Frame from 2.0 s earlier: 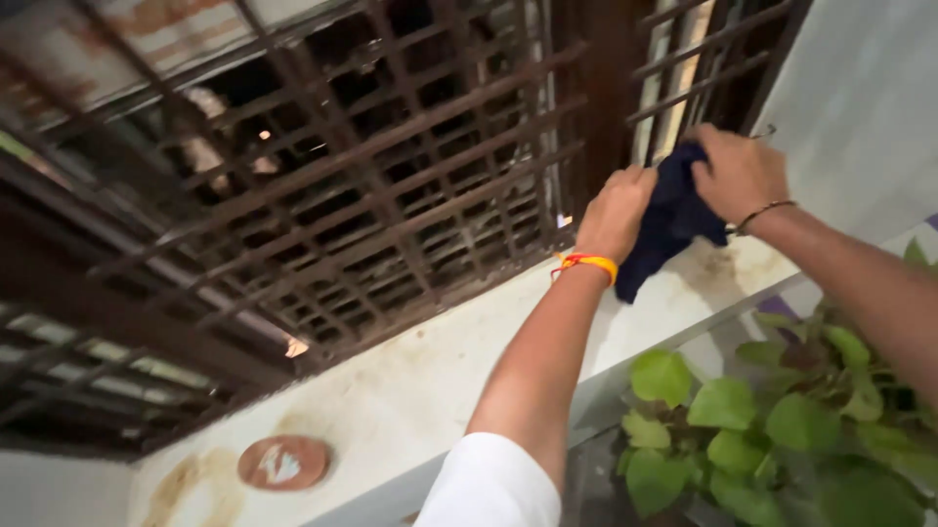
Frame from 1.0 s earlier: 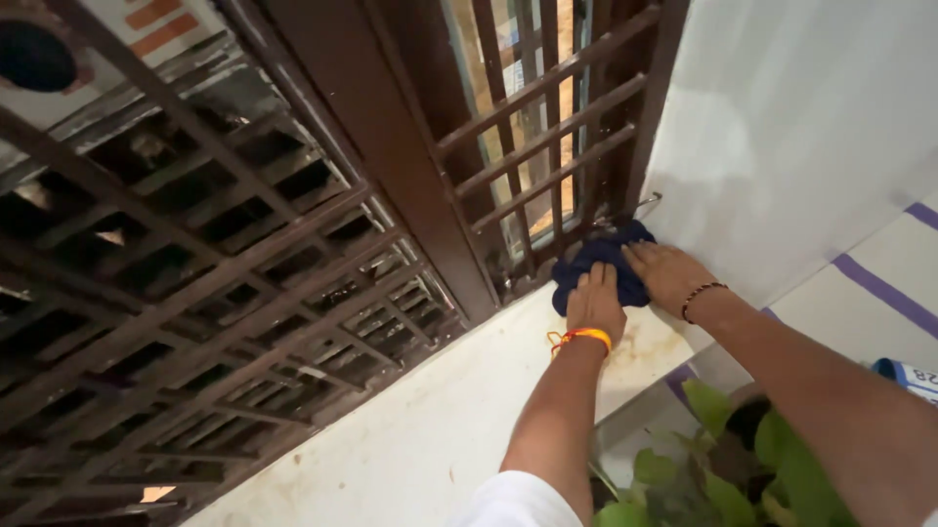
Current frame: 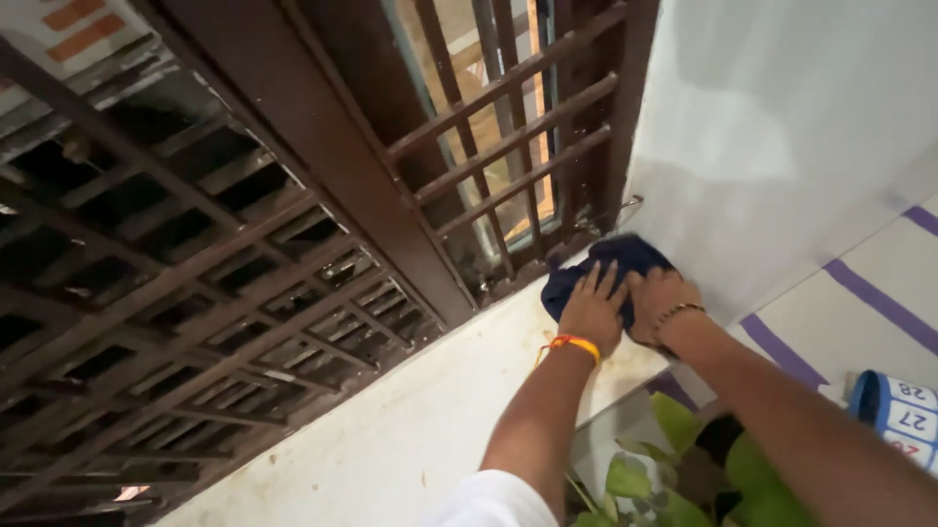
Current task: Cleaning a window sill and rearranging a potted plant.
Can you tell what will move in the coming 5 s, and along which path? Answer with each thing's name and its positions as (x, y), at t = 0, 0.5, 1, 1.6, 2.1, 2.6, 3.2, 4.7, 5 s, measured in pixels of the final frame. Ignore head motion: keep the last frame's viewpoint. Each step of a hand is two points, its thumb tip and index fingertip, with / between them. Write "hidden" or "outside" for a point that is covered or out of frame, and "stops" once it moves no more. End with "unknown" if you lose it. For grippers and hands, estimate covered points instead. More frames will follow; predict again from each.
dark navy cloth: (613, 271) (604, 262) (589, 272) (439, 385) (257, 489) outside (441, 337) (260, 483) (291, 456)
left hand: (617, 315)/(627, 274) (614, 258)/(616, 250) (569, 288)/(572, 275) (408, 392)/(414, 380) (233, 512)/(243, 494) outside (408, 388)/(414, 351) (228, 498)/(237, 460) outside
right hand: (630, 308)/(629, 271) (641, 279)/(638, 252) (591, 294)/(596, 258) (448, 397)/(450, 341) (277, 514)/(262, 468) outside (469, 327)/(464, 294) (278, 489)/(247, 441) (320, 472)/(324, 411)

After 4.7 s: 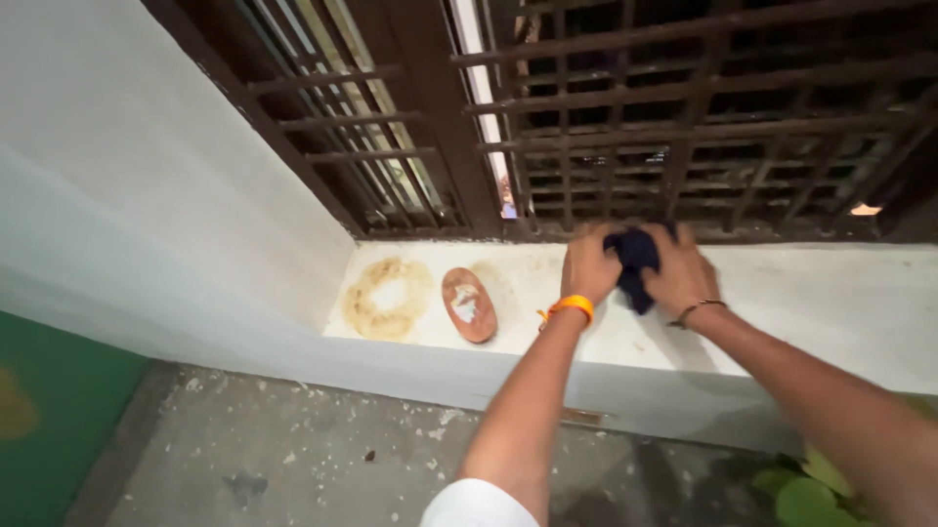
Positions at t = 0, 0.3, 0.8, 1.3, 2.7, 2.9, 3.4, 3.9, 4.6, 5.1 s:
dark navy cloth: (636, 261) (626, 262) (407, 314) (505, 254) (376, 360) (384, 316) (376, 292) (425, 334) (413, 351) (378, 261)
small terracotta dish: (469, 305) (441, 294) (393, 275) (343, 256) hidden hidden hidden hidden hidden hidden
left hand: (609, 256)/(626, 235) (494, 281)/(455, 240) (379, 291)/(346, 266) (370, 263)/(336, 226) (354, 274)/(333, 243) (356, 275)/(334, 246) (363, 278)/(341, 247) (375, 285)/(356, 252) (384, 287)/(368, 253) (375, 274)/(366, 250)
right hand: (648, 272)/(647, 225) (652, 288)/(683, 246) (439, 336)/(431, 295) (521, 261)/(557, 238) (388, 345)/(371, 335) (411, 290)/(406, 286) (399, 293)/(389, 272) (417, 345)/(418, 344) (444, 372)/(435, 359) (392, 257)/(397, 239)

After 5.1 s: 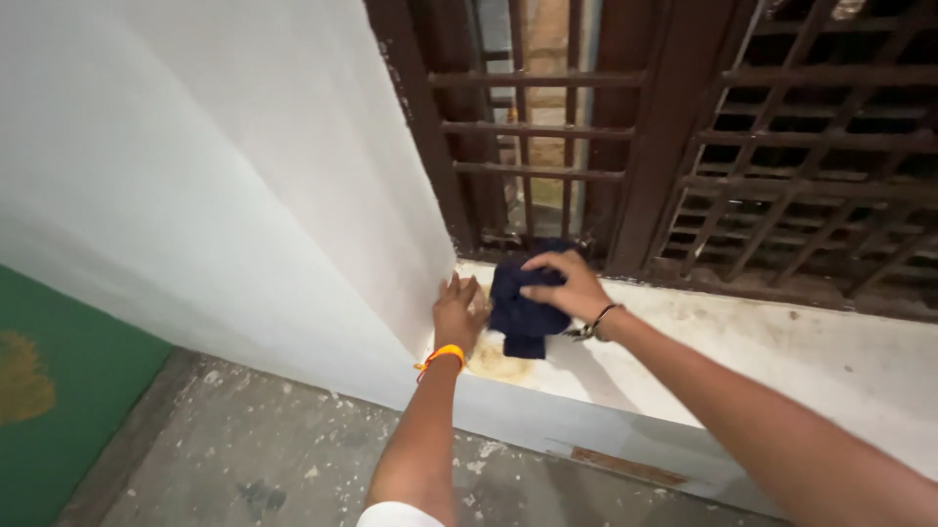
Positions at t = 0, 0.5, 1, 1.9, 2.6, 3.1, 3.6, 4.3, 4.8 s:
dark navy cloth: (525, 300) (566, 323) (580, 330) stops
left hand: (482, 303)/(476, 274) (546, 279)/(547, 267) (768, 333)/(769, 323) outside outside outside outside outside outside
right hand: (529, 295)/(533, 274) (603, 320)/(602, 302) (871, 408)/(855, 402) outside outside outside outside outside outside

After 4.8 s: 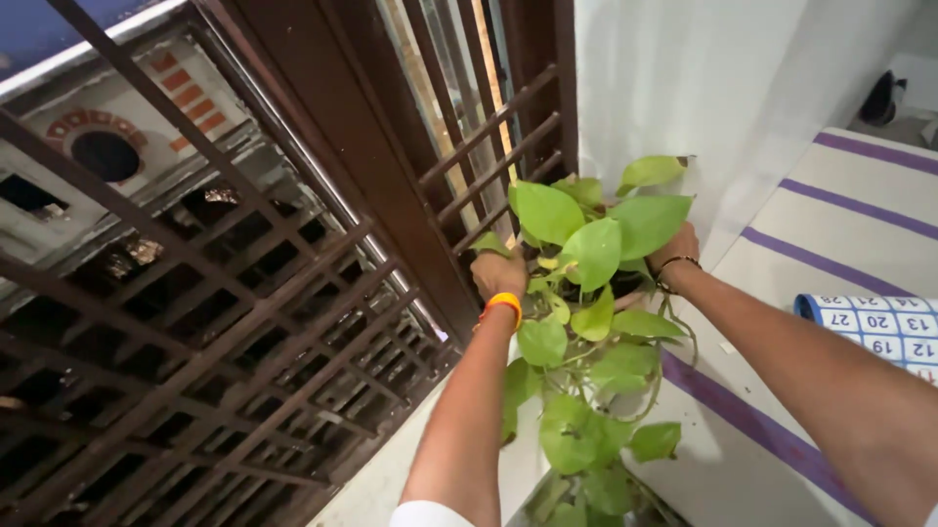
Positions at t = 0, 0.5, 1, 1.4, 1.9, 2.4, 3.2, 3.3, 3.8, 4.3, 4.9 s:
dark navy cloth: outside outside outside outside outside outside outside outside outside outside (399, 460)
leafy pothos in terracotta pot: (589, 271) (593, 266) (596, 266) (598, 269) (601, 288) (612, 312) (592, 320) stops
left hand: (520, 245)/(503, 255) (526, 241)/(514, 245) (526, 251)/(513, 253) (517, 275)/(518, 288) (500, 335)/(516, 344) (515, 386)/(497, 379) outside outside outside outside (396, 417)/(401, 404)
right hand: (642, 230)/(649, 230) (631, 216)/(645, 209) (654, 232)/(657, 229) (679, 260)/(663, 284) (628, 340)/(594, 363) (644, 437)/(642, 443) outside outside outside outside (408, 422)/(379, 371)

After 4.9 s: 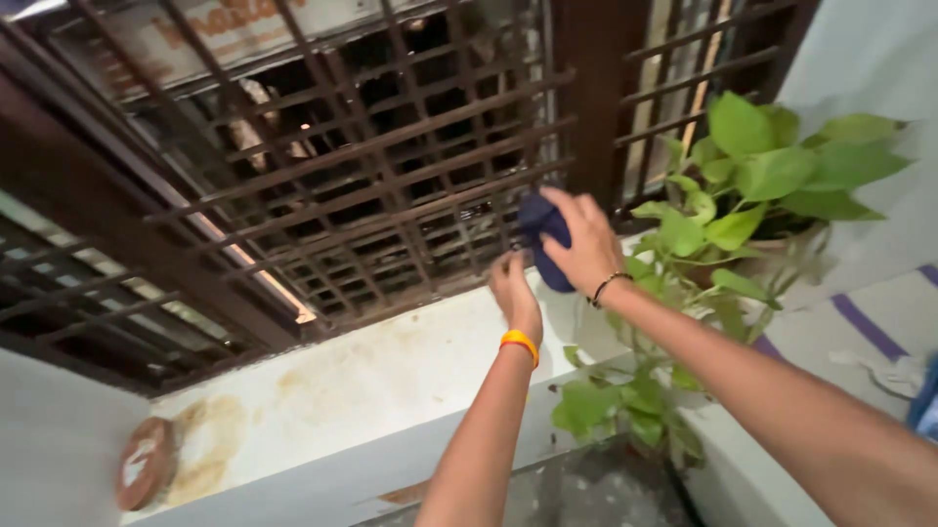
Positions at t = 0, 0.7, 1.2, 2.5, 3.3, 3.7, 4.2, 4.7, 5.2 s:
dark navy cloth: (545, 239) (566, 330) (571, 304) (587, 305) (664, 205) (656, 283) (677, 299) (728, 233) (684, 378)
left hand: (519, 255)/(522, 253) (529, 317)/(551, 320) (562, 287)/(570, 287) (573, 291)/(604, 296) (592, 267)/(585, 262) (626, 270)/(655, 278) (639, 290)/(648, 293) (607, 288)/(608, 287) (608, 339)/(615, 349)
right hand: (546, 240)/(546, 190) (549, 316)/(547, 289) (572, 291)/(585, 262) (589, 307)/(598, 271) (674, 221)/(685, 172) (657, 273)/(663, 236) (677, 338)/(678, 293) (749, 213)/(792, 175) (669, 350)/(661, 334)

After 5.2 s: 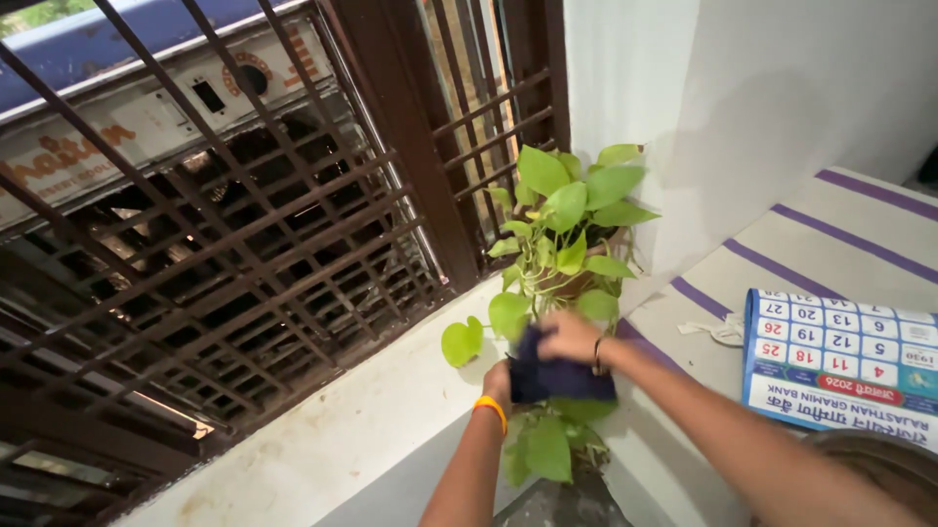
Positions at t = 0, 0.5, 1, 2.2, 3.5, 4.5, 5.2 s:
dark navy cloth: (557, 375) (582, 317) (596, 310) (526, 429) (583, 236) (590, 231) (536, 245)
left hand: (506, 359)/(516, 366) (530, 332)/(551, 338) (506, 349)/(509, 353) (508, 359)/(529, 370) (502, 349)/(504, 346) (514, 220)/(508, 223) (473, 245)/(483, 257)
right hand: (542, 354)/(534, 342) (589, 326)/(594, 296) (602, 291)/(615, 279) (528, 426)/(546, 385) (578, 261)/(599, 226) (565, 209)/(560, 201) (520, 224)/(520, 213)

